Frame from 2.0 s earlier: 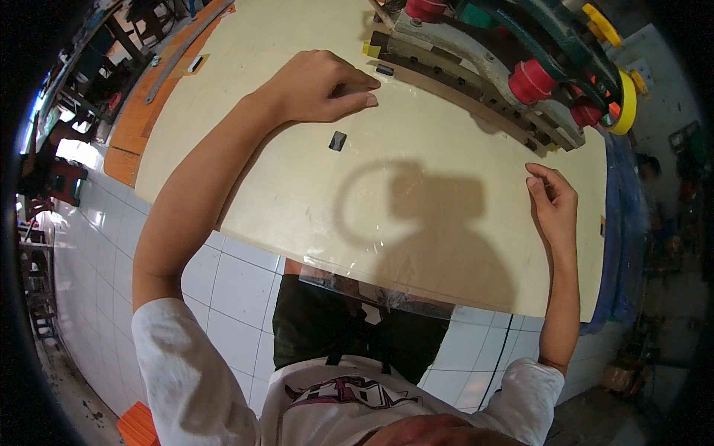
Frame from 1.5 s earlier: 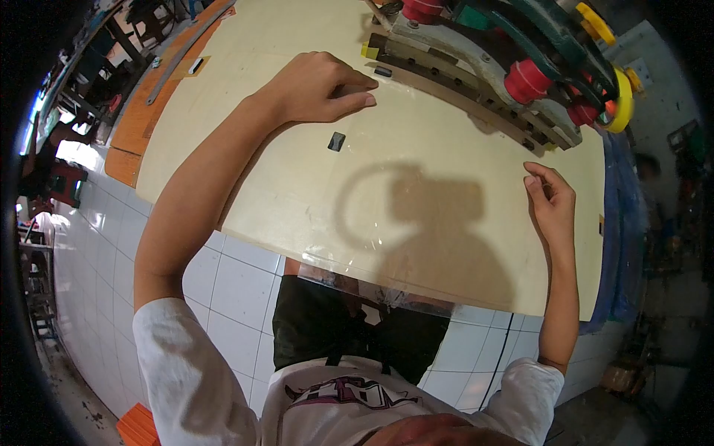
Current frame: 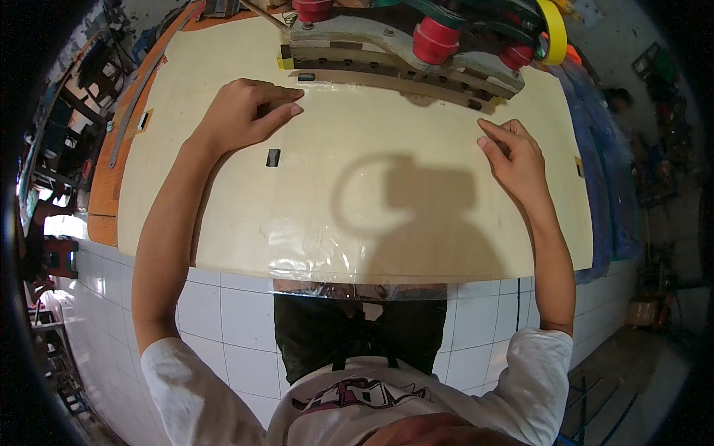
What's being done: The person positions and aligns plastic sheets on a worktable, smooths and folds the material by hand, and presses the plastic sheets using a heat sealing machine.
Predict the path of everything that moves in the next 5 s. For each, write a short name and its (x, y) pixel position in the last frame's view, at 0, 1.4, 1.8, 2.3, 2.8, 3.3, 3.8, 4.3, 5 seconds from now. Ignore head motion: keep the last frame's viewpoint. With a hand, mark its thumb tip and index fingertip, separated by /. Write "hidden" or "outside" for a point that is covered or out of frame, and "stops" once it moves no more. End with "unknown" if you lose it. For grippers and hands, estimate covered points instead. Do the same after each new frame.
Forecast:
left hand: (297, 108)/(295, 95) (294, 109)/(299, 93) (292, 110)/(293, 100) (292, 107)/(293, 100) (292, 107)/(292, 98) (293, 106)/(295, 92) (293, 106)/(296, 91) (293, 106)/(296, 92) (274, 101)/(274, 100)

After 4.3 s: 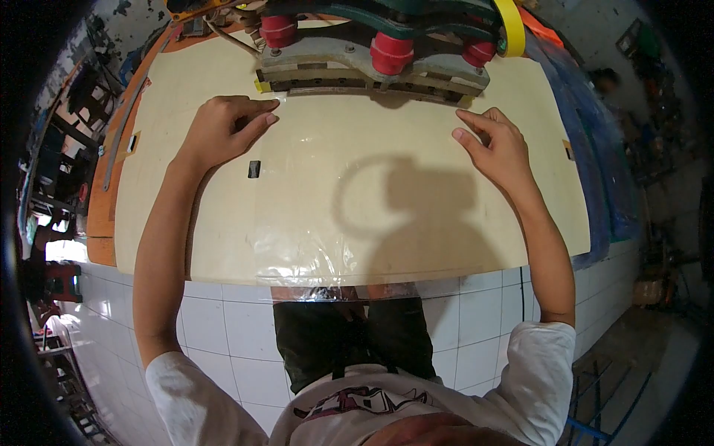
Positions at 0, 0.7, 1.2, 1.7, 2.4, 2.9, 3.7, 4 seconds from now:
long clear plastic strip: hidden hidden hidden hidden (594, 152) (593, 147) (628, 173) (543, 292)
left hand: (270, 118)/(272, 104) (250, 115)/(252, 113) (228, 128)/(221, 132) (216, 153)/(213, 149) (215, 190)/(214, 182) (218, 195)/(215, 184) (233, 226)/(217, 190) (452, 435)/(482, 422)
right hand: (458, 133)/(463, 115) (461, 131)/(465, 120) (514, 114)/(515, 139) (585, 151)/(589, 153) (598, 199)/(602, 203) (603, 200)/(609, 200) (661, 196)/(658, 179) (523, 433)/(503, 436)

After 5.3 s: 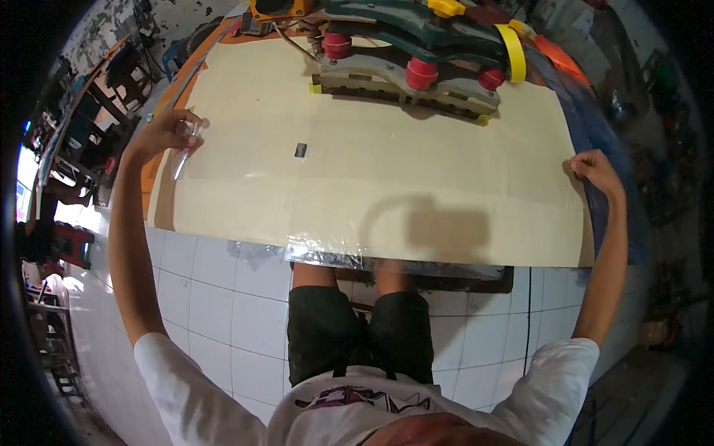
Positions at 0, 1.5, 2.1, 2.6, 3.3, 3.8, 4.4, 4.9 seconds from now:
long clear plastic strip: (388, 151) (390, 137) (396, 129) (402, 137) (397, 137) (404, 136) (397, 127) (405, 138)
left hand: (194, 142)/(200, 127) (256, 102)/(212, 104) (253, 100)/(209, 98) (248, 106)/(214, 93) unknown
right hand: (571, 165)/(574, 170) (532, 149)/(557, 150) (527, 147)/(554, 147) (525, 146)/(553, 147) (527, 147)/(555, 148) (528, 149)/(556, 148) (528, 147)/(555, 148) (537, 154)/(563, 154)

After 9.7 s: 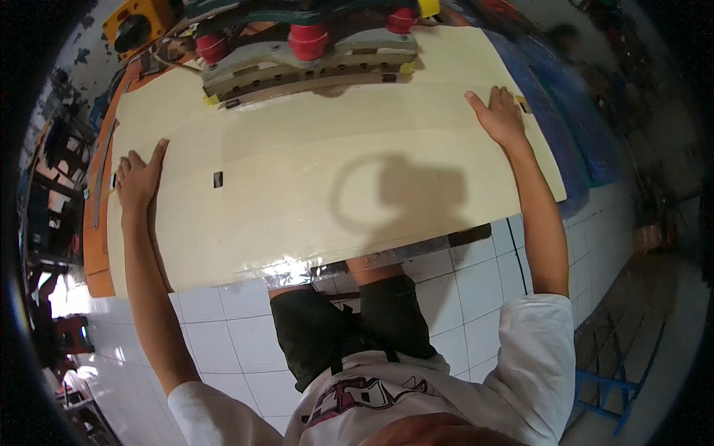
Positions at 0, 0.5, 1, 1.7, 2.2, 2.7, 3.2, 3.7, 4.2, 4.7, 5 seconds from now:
long clear plastic strip: (318, 120) (313, 122) (307, 124) (314, 123) (313, 122) (309, 127) (311, 125) (309, 127) stops
left hand: (167, 144)/(130, 151) (164, 143)/(133, 159) (165, 146)/(127, 155) (167, 146)/(128, 157) (166, 144)/(126, 156) (165, 145)/(129, 156) (108, 162)/(109, 162) (100, 170)/(101, 170) (98, 172)/(99, 173) (95, 177)/(97, 177) (95, 177)/(97, 176)

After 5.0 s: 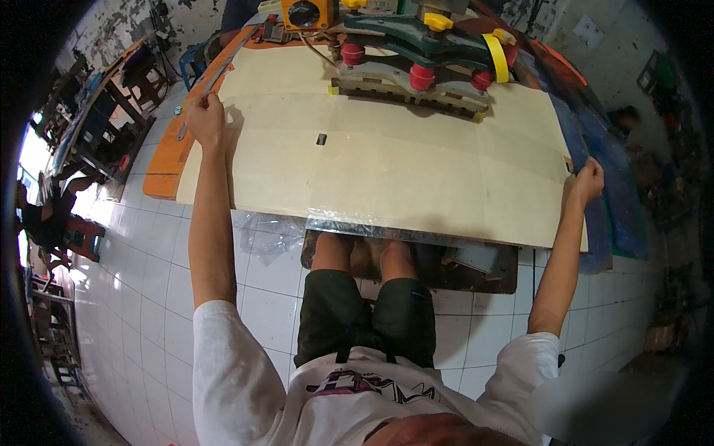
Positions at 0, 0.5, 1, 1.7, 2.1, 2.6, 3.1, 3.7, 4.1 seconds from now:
wide clear plastic sheet: (399, 167) (399, 167) (399, 167) (399, 167) (400, 169) (405, 173) (406, 173) (419, 169) (398, 177)
long clear plastic strip: (404, 126) (403, 126) (401, 125) (392, 124) (414, 124) (396, 124) (393, 130) (434, 127) (410, 141)
left hand: (211, 94)/(209, 95) (212, 93)/(210, 93) (230, 90)/(229, 87) (266, 106)/(266, 103) (276, 108)/(272, 101) (266, 102)/(268, 93) (270, 92)/(267, 82) (307, 104)/(306, 108) (245, 118)/(246, 127)
right hand: (591, 160)/(589, 159) (573, 157)/(577, 163) (550, 161)/(569, 168) (540, 181)/(540, 176) (577, 160)/(593, 152) (488, 151)/(492, 123) (499, 154)/(502, 148) (589, 158)/(583, 169) (576, 165)/(569, 177)

